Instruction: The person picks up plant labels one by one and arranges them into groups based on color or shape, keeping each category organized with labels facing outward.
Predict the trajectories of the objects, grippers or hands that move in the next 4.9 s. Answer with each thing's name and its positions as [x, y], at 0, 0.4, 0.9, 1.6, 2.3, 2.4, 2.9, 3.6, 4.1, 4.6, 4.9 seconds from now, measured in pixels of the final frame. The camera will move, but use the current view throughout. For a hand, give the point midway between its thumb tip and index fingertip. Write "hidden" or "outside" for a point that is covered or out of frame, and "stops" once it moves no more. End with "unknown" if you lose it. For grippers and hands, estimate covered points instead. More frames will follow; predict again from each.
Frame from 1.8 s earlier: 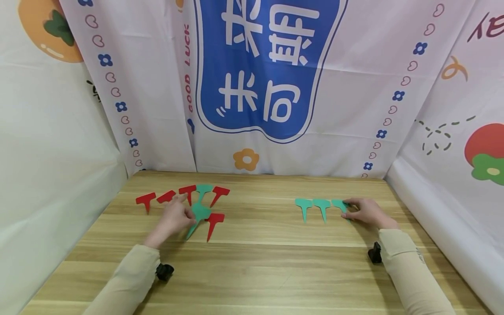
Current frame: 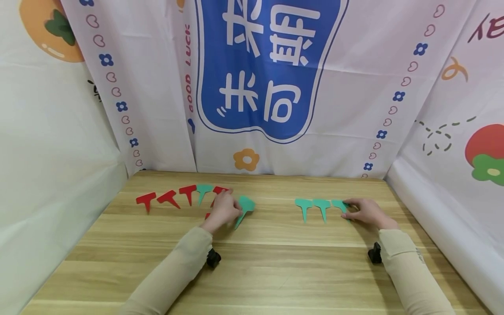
green T-shaped plant label: [245, 207] [254, 207] [264, 206] [275, 206] [282, 206] stops
left hand: [234, 214] [244, 212] [252, 211] [259, 210] [267, 206] [268, 206] [272, 206] [273, 209] [275, 209] [274, 211] [270, 206]

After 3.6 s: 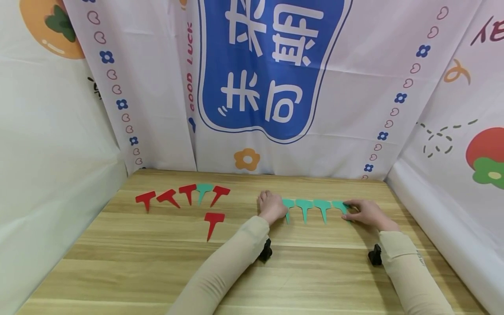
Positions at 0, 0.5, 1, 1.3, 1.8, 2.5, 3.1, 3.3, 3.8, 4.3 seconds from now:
left hand: [274, 209] [275, 210] [275, 211] [271, 206] [262, 199] [242, 197] [226, 195] [219, 194] [204, 192] [196, 195]

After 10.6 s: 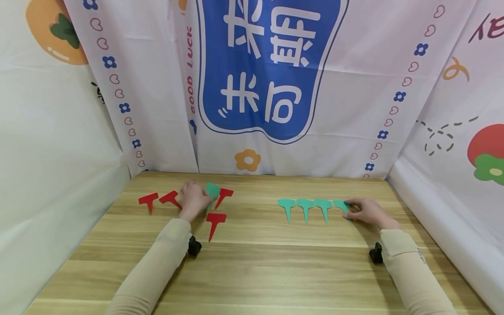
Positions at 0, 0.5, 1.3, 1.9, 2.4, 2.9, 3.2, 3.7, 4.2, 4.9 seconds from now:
green T-shaped plant label: [212, 193] [220, 195] [239, 197] [251, 201] [260, 202] [264, 204] [266, 204] stops
left hand: [200, 201] [207, 202] [226, 204] [239, 207] [247, 208] [251, 209] [253, 207] [255, 205] stops

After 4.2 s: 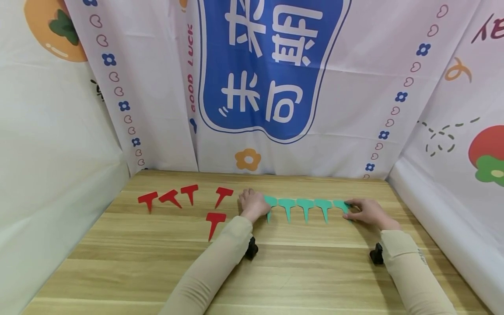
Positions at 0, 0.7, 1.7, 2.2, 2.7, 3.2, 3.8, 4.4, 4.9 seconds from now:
left hand: [257, 207] [257, 208] [250, 204] [241, 199] [225, 202] [213, 210] [205, 222] stops

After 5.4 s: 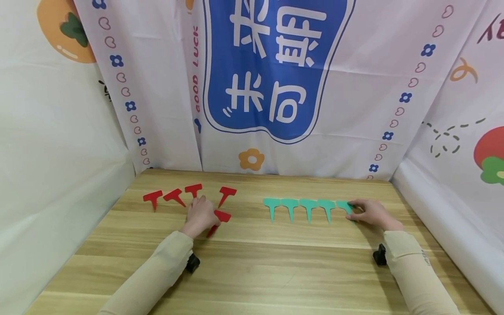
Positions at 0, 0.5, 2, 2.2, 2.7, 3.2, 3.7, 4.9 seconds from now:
red T-shaped plant label: [220, 219] [221, 219] [221, 217] [222, 217] [221, 216] [227, 217] [242, 218] [289, 222]
left hand: [209, 222] [209, 222] [206, 222] [206, 222] [207, 222] [214, 222] [230, 223] [276, 227]

